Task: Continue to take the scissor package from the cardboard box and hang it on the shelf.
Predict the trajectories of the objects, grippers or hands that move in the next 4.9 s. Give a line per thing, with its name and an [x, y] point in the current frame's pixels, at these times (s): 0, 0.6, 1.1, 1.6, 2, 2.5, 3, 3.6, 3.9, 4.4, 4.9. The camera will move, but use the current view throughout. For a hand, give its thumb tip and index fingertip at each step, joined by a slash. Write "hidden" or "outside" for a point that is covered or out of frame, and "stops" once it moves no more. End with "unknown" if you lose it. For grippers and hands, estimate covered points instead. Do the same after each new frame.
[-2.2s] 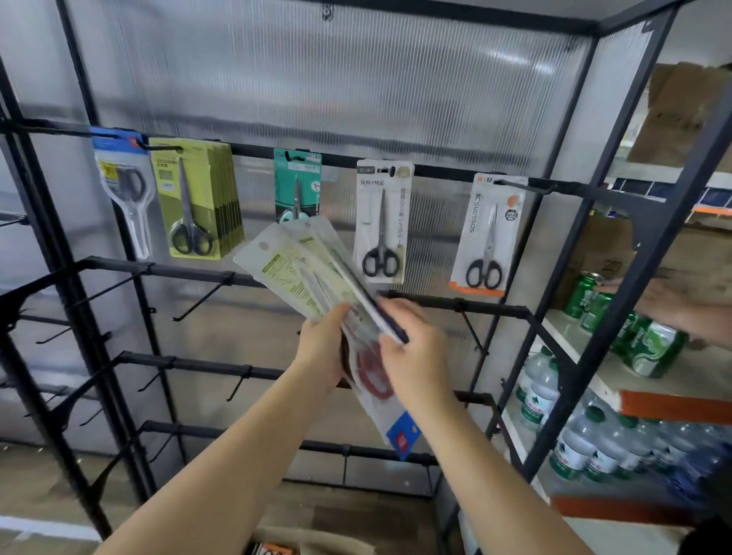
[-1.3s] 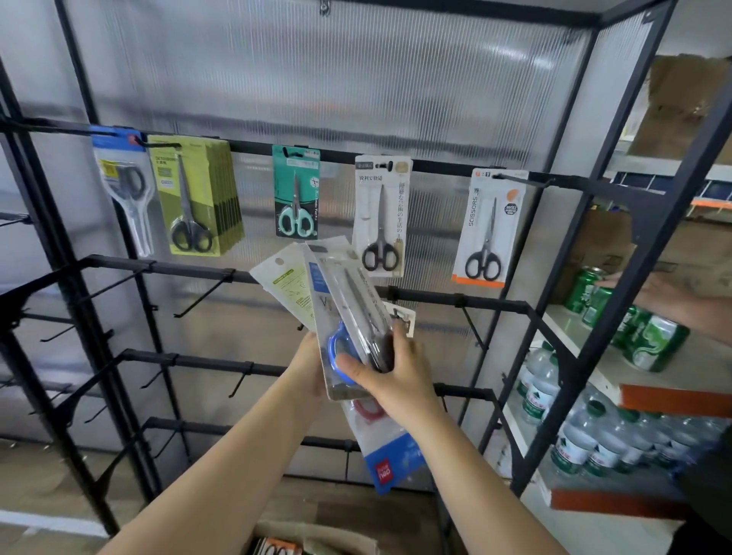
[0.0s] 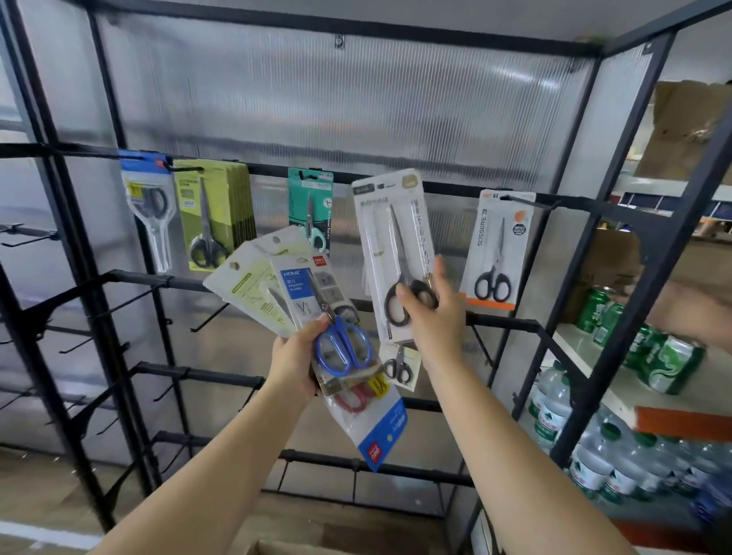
white card pack of black scissors: [396, 257] [402, 246] [389, 233] stops
blue-handled scissors pack: [326, 320] [312, 320] [334, 351] [416, 386] [456, 413] [500, 424] [502, 432] [479, 386] [470, 367] [465, 349] [465, 349]
red-handled scissors pack: [357, 398] [346, 397] [362, 430] [414, 473] [444, 491] [427, 460] [421, 452] [411, 441] [400, 439] [380, 432] [363, 408]
green card pack of scissors: [286, 244] [273, 249] [302, 287] [376, 314] [421, 327] [409, 339] [404, 332] [394, 327] [393, 326] [349, 324] [311, 296]
green card pack of scissors: [252, 288] [239, 294] [269, 329] [348, 352] [390, 357] [378, 360] [376, 354] [369, 346] [365, 344] [324, 345] [286, 325]
left hand: [329, 322]/[313, 322] [315, 321]/[309, 316] [339, 350]/[339, 347] [391, 371]/[400, 378] [430, 391]/[433, 399] [406, 378]/[405, 388] [400, 370]/[400, 380] [393, 361]/[393, 371] [388, 363]/[387, 376] [351, 358]/[357, 372] [332, 334]/[331, 347]
right hand: [398, 285]/[436, 254] [405, 284]/[430, 248] [348, 366]/[357, 369] [437, 412]/[438, 406] [477, 444]/[471, 438] [515, 459]/[513, 452] [519, 467]/[523, 457] [489, 411]/[484, 415] [484, 387]/[476, 397] [399, 385]/[387, 418] [392, 422]/[382, 405]

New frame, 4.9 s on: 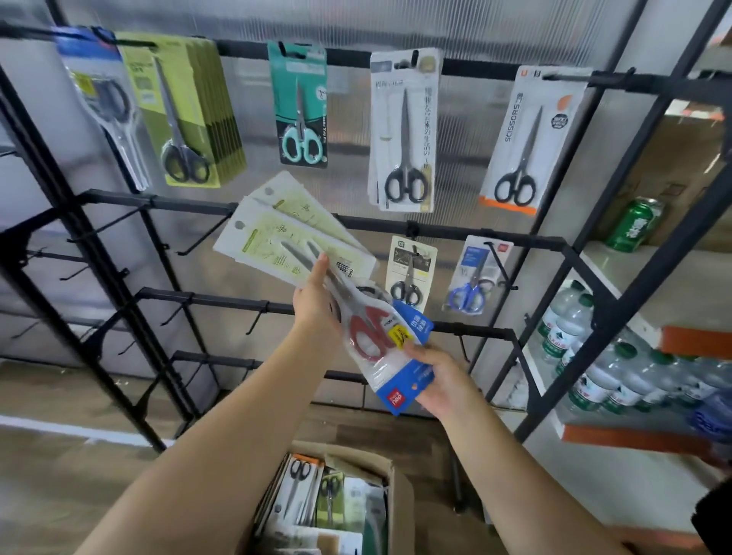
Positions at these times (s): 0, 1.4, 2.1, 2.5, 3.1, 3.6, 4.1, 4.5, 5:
red-handled scissors pack: [368, 332] [371, 283] [366, 274] [345, 259] [135, 190] outside [64, 103] outside outside
blue-and-white pack of black scissors: [409, 320] [337, 245] [311, 242] [276, 232] outside outside outside outside outside
green card pack of scissors: [307, 212] hidden hidden hidden hidden hidden hidden hidden outside
green card pack of scissors: [280, 246] [328, 320] [336, 331] [348, 325] [60, 252] outside outside outside outside
left hand: [332, 255]/[333, 269] [364, 292]/[358, 287] [356, 281]/[351, 284] [307, 245]/[332, 269] [27, 193]/[58, 200] outside outside outside outside
right hand: [399, 346]/[389, 329] [364, 228]/[359, 189] [360, 236]/[387, 219] [381, 206]/[383, 207] [166, 138]/[156, 132] outside [65, 37]/[59, 52] outside outside

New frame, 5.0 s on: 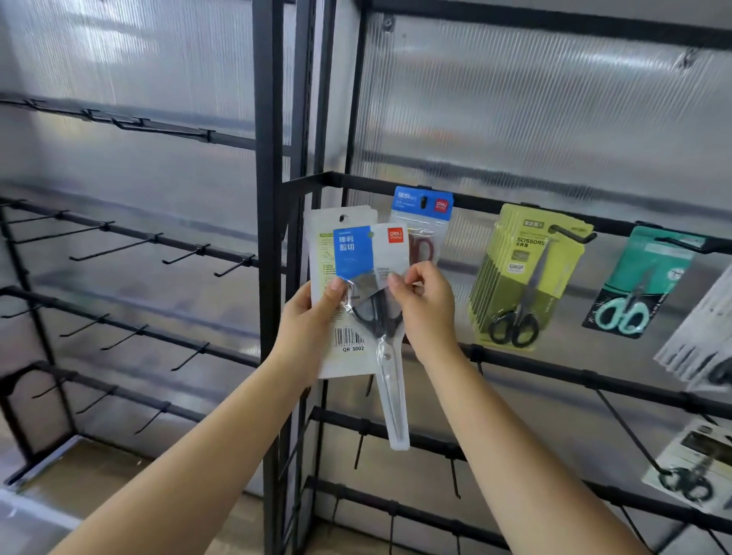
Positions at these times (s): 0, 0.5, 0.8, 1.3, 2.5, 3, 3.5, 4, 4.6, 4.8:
blue-and-white pack of black scissors: [377, 309] [410, 288] [420, 283] [424, 283] [418, 240] stops
green card pack of scissors: [360, 214] hidden hidden hidden [365, 301] [416, 319] [583, 308] [550, 290] [524, 251] [524, 251]
green card pack of scissors: [337, 298] [333, 290] [335, 294] [340, 294] [348, 306] [366, 347] [457, 291] [457, 304] [568, 311] [569, 329]
left hand: [342, 279]/[347, 282] [325, 279]/[328, 280] [328, 282]/[331, 281] [330, 283]/[334, 281] [340, 297]/[342, 284] [393, 309]/[415, 327] [455, 320]/[468, 306] [453, 327]/[464, 315] [554, 328]/[532, 324] [550, 316]/[517, 326]
right hand: [389, 275]/[402, 285] [432, 254]/[440, 212] [444, 246]/[458, 201] [451, 244]/[465, 199] [373, 308]/[353, 302] [419, 332]/[428, 292] [572, 313]/[611, 273] [542, 305]/[570, 266] [588, 322]/[619, 270] [592, 324]/[612, 271]

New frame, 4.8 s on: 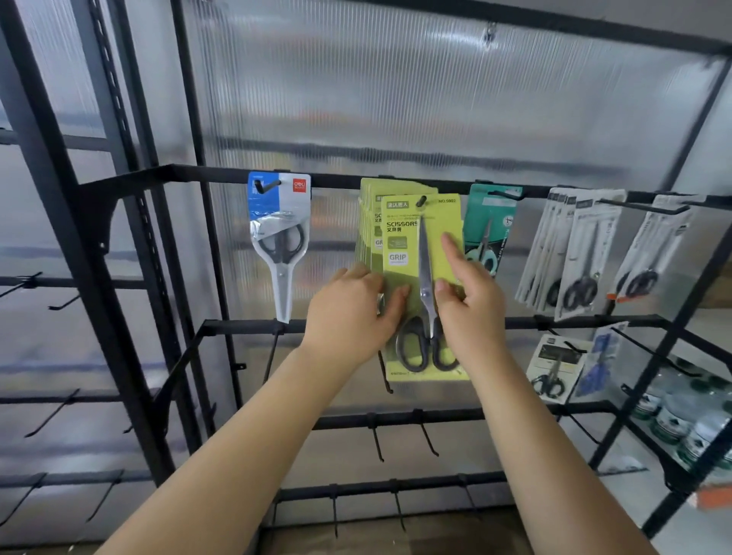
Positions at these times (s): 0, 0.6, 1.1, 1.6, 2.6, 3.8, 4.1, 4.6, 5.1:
green card pack of scissors: [423, 286] [434, 244] stops
green card pack of scissors: hidden hidden hidden hidden hidden [503, 524] [589, 446] [676, 388] [680, 363]
white-and-orange scissors pack: hidden outside outside outside outside [546, 529] [647, 454] outside outside
left hand: [403, 279]/[380, 294] [428, 321]/[412, 329] [495, 538]/[495, 548] outside outside outside [649, 519]/[598, 477] [728, 466]/[691, 414] outside/[722, 385]
right hand: [439, 278]/[446, 228] [476, 324]/[457, 301] outside/[526, 546] outside outside [520, 543]/[529, 522] [615, 467]/[583, 433] outside/[638, 364] outside/[654, 328]

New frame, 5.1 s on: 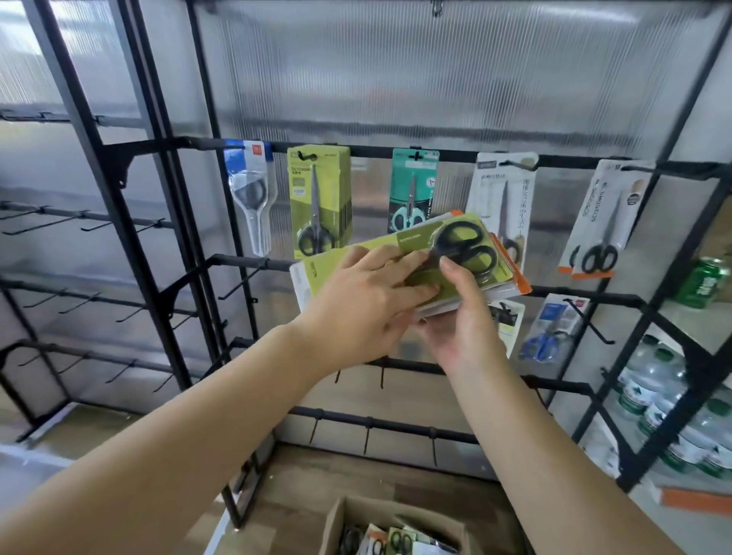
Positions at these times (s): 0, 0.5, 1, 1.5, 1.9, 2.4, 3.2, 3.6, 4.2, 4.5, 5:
green card pack of scissors: [400, 266] [414, 197] [344, 248] [344, 269] [393, 256] [372, 259] [322, 215] [327, 212] [314, 206] stops
white-and-orange scissors pack: [457, 300] [522, 168] [422, 270] [365, 353] [383, 340] [325, 263] [207, 229] [207, 231] [250, 242] [339, 265] [563, 280]
white card pack of black scissors: hidden hidden hidden hidden hidden [297, 251] [159, 219] [165, 220] [200, 228] [300, 255] [477, 268]
white-and-orange scissors pack: hidden hidden hidden hidden hidden [291, 277] [156, 240] [162, 239] [192, 264] [284, 271] [437, 270]
left hand: [417, 305]/[428, 284] [377, 241]/[381, 250] [315, 221]/[335, 219] [331, 235]/[319, 238] [351, 229]/[349, 238] [360, 296]/[352, 285] [195, 249]/[228, 252] [198, 250]/[223, 249] [213, 265]/[254, 266] [309, 295]/[326, 288] [479, 294]/[472, 286]
right hand: [436, 263]/[422, 249] [434, 192]/[451, 175] [455, 242]/[432, 232] [368, 307]/[380, 309] [388, 305]/[397, 288] [385, 302]/[376, 300] [317, 241]/[324, 240] [305, 238]/[333, 262] [258, 283]/[267, 268] [342, 310]/[349, 293] [548, 324]/[561, 308]

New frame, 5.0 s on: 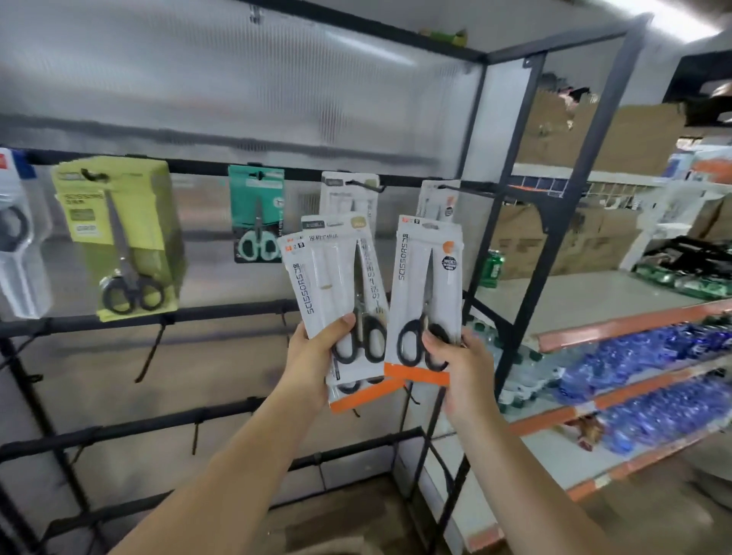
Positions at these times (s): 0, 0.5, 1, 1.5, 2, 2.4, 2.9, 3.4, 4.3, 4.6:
white-and-orange scissors pack: [426, 298] [538, 247] [517, 250] [486, 228] stops
white card pack of black scissors: [349, 298] [464, 270] [450, 269] [445, 259] [437, 285] [461, 251] [417, 245] [415, 227] stops
white-and-orange scissors pack: [304, 303] [401, 282] [389, 280] [383, 270] [357, 317] [338, 318] [343, 323] [373, 320] [507, 249] [508, 252]
white-and-orange scissors pack: hidden hidden hidden hidden hidden hidden hidden hidden [441, 278] [426, 274]
left hand: [354, 323]/[342, 312] [446, 292]/[423, 288] [432, 291]/[412, 288] [427, 283]/[405, 278] [384, 316]/[368, 309] [350, 313]/[333, 307] [356, 317]/[331, 314] [376, 315]/[361, 312] [443, 273]/[439, 278] [426, 271]/[419, 271]
right hand: [418, 338]/[425, 322] [518, 286]/[539, 245] [494, 283]/[507, 252] [454, 260]/[457, 247] [418, 312]/[418, 314] [438, 287]/[442, 285] [405, 262]/[406, 237] [394, 328]/[396, 305] [526, 264]/[532, 252] [528, 263]/[528, 257]

